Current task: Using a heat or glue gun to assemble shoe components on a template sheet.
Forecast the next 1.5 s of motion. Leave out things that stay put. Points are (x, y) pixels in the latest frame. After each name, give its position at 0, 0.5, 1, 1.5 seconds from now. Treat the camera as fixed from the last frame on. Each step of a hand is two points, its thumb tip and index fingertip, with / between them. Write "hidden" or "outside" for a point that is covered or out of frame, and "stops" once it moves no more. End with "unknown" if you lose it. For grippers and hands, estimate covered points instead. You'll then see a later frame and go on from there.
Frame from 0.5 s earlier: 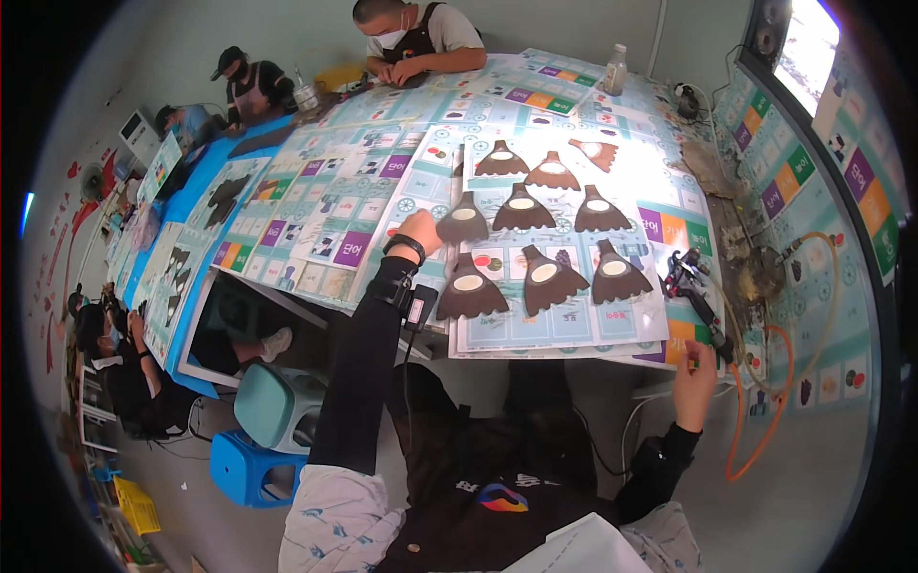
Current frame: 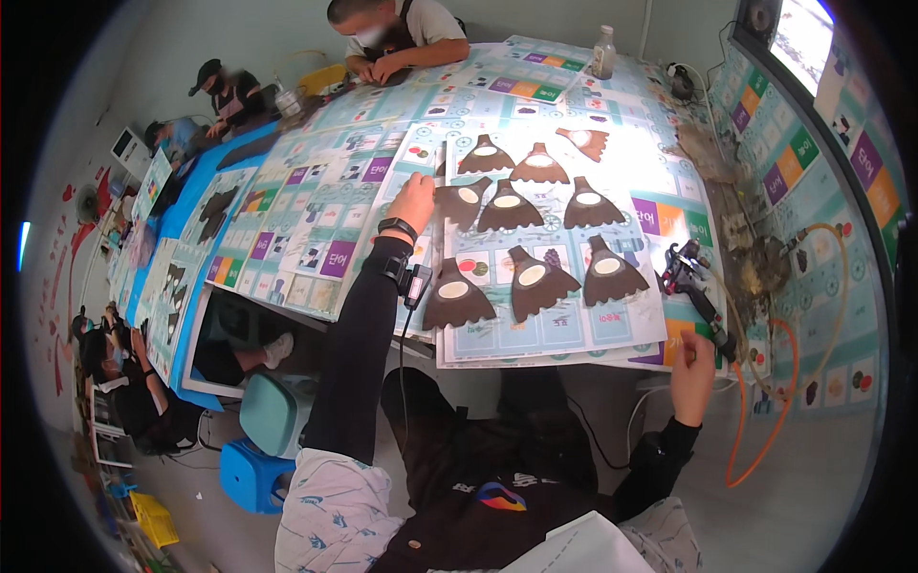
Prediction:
left hand: (427, 197)/(428, 190) (438, 204)/(439, 195) (449, 328)/(428, 292) (432, 338)/(423, 321)
right hand: (683, 346)/(686, 335) (686, 351)/(688, 337) (674, 341)/(676, 328) (658, 319)/(668, 313)

